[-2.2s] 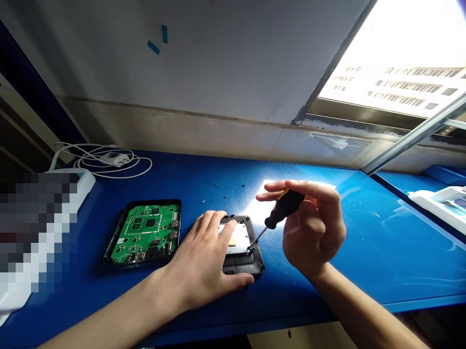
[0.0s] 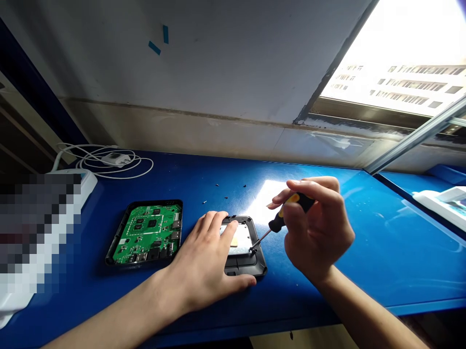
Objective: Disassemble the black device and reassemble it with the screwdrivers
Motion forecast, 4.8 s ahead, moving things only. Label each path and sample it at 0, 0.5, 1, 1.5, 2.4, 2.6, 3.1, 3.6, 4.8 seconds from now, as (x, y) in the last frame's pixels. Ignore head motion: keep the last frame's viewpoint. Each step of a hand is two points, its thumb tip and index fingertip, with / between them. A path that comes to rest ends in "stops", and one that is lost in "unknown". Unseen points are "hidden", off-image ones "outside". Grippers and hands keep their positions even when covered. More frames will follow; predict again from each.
black and yellow screwdriver: (281, 218) (285, 219) (282, 218) (278, 216) (275, 184) (277, 181) (267, 199) (272, 210) (271, 214)
small black screw: (250, 250) (251, 250) (251, 251) (251, 250) (245, 206) (246, 208) hidden hidden hidden
left hand: (253, 282)/(238, 224) (253, 281)/(239, 225) (253, 281)/(239, 224) (253, 280)/(238, 223) (252, 277)/(236, 223) (250, 276)/(236, 223) (250, 281)/(237, 218) (239, 279)/(239, 222) (243, 280)/(240, 223)
right hand: (296, 203)/(290, 185) (312, 200)/(300, 185) (301, 208)/(292, 188) (286, 198)/(297, 172) (290, 165)/(289, 164) (295, 164)/(295, 162) (284, 177)/(280, 167) (273, 196)/(277, 177) (269, 202)/(282, 180)

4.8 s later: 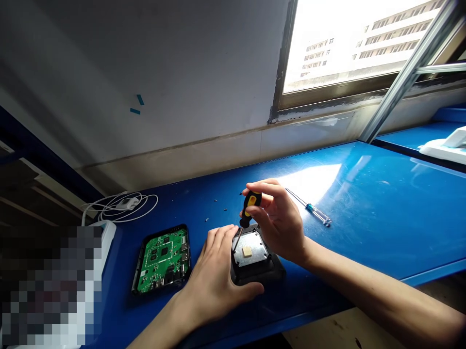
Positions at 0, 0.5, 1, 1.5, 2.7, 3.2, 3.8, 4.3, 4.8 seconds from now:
black and yellow screwdriver: (246, 218) (244, 219) (241, 223) (242, 223) (241, 224) (243, 225) (242, 228) (240, 228) (240, 222)
left hand: (256, 285)/(242, 231) (259, 285)/(244, 234) (260, 288)/(244, 238) (260, 288)/(244, 239) (261, 289)/(247, 237) (261, 288)/(247, 238) (261, 289)/(246, 236) stops
right hand: (245, 208)/(246, 188) (250, 208)/(239, 195) (244, 222)/(235, 199) (236, 226)/(233, 205) (247, 212)/(233, 207) (253, 211)/(235, 208) (248, 226)/(237, 214) (243, 220)/(235, 205) (254, 209)/(236, 200)

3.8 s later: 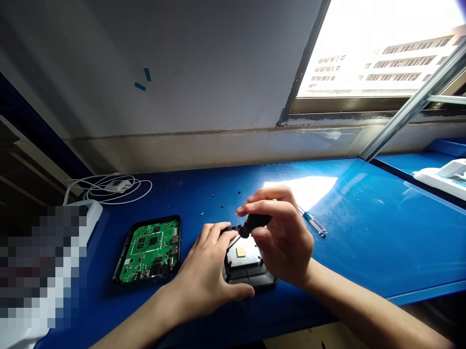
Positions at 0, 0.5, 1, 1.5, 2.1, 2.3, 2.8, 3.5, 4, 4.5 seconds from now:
black and yellow screwdriver: (248, 228) (237, 228) (236, 223) (230, 224) (234, 221) (233, 227) (234, 223) (233, 218) (249, 214) (267, 189)
small black screw: (227, 250) (223, 249) (223, 249) (221, 250) (222, 250) (222, 250) (221, 250) (221, 250) (226, 248) (231, 218)
left hand: (250, 291)/(240, 236) (253, 294)/(240, 237) (253, 293)/(240, 238) (253, 294)/(241, 237) (252, 294)/(236, 249) (252, 292)/(234, 254) (253, 295)/(234, 256) (251, 292)/(238, 237) (247, 288)/(231, 223) (244, 282)/(229, 222)
right hand: (254, 226)/(244, 212) (249, 220)/(244, 203) (260, 209)/(245, 197) (256, 213)/(242, 196) (264, 207)/(248, 192) (254, 214)/(245, 202) (262, 214)/(248, 195) (256, 213)/(246, 191) (255, 205)/(254, 183) (264, 175)/(268, 164)

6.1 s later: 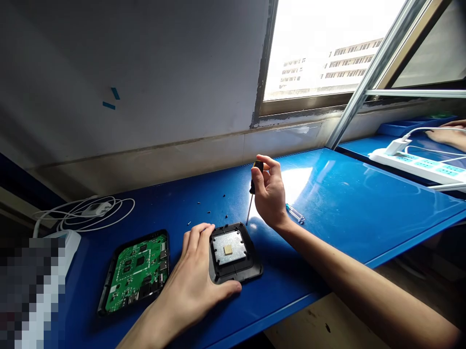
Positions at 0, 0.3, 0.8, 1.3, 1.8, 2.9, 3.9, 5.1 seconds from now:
black and yellow screwdriver: (253, 188) (252, 199) (209, 219) stops
metal plate with thermal pad: (229, 248) (229, 248) (229, 248) (232, 262) (231, 231) (220, 227) (218, 227) (221, 241)
black plastic device cover: (234, 254) (237, 263) (238, 271) (236, 274) stops
left hand: (234, 277)/(216, 228) (236, 290)/(218, 230) (244, 305)/(222, 242) (243, 310)/(223, 241) (246, 300)/(218, 227) (216, 235)/(213, 216) (216, 235)/(209, 215) (231, 248)/(222, 224)
right hand: (251, 168)/(253, 158) (238, 188)/(237, 182) (234, 197)/(234, 188) (242, 281)/(230, 248) (236, 242)/(230, 216) (226, 238)/(226, 210) (227, 235)/(226, 211) (220, 247)/(213, 222)

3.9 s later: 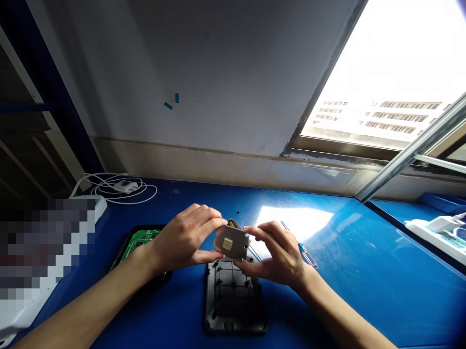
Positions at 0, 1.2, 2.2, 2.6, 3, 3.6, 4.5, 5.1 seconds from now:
metal plate with thermal pad: (231, 242) (230, 258) (233, 256) (230, 239) (231, 232) (230, 236) (228, 249) (232, 254)
left hand: (226, 250)/(226, 228) (238, 269)/(235, 241) (241, 269)/(239, 239) (226, 255)/(229, 225) (218, 244)/(221, 219) (218, 248)/(222, 224) (228, 258)/(233, 235) (233, 268)/(236, 239)
right hand: (237, 254)/(245, 231) (229, 263)/(232, 237) (224, 255)/(228, 231) (232, 245)/(234, 221) (236, 246)/(236, 219) (235, 251)/(237, 222) (227, 266)/(231, 231) (223, 280)/(227, 228)

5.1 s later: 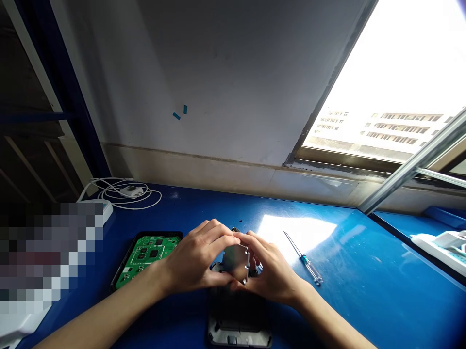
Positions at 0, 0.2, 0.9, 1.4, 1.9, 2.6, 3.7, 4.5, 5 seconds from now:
metal plate with thermal pad: (236, 263) (240, 268) (239, 263) (233, 253) (235, 246) (232, 252) (236, 296) (237, 297) (240, 301)
left hand: (236, 277)/(240, 248) (239, 282)/(245, 248) (242, 282)/(246, 244) (235, 274)/(236, 238) (226, 263)/(229, 231) (226, 264)/(231, 240) (233, 316)/(231, 285) (241, 325)/(232, 287) (243, 326)/(235, 288)
right hand: (226, 290)/(230, 236) (224, 296)/(229, 247) (229, 273)/(234, 246) (234, 267)/(239, 239) (240, 263)/(245, 233) (238, 270)/(241, 236) (242, 235)/(241, 232) (239, 248)/(233, 232) (240, 246)/(234, 231)

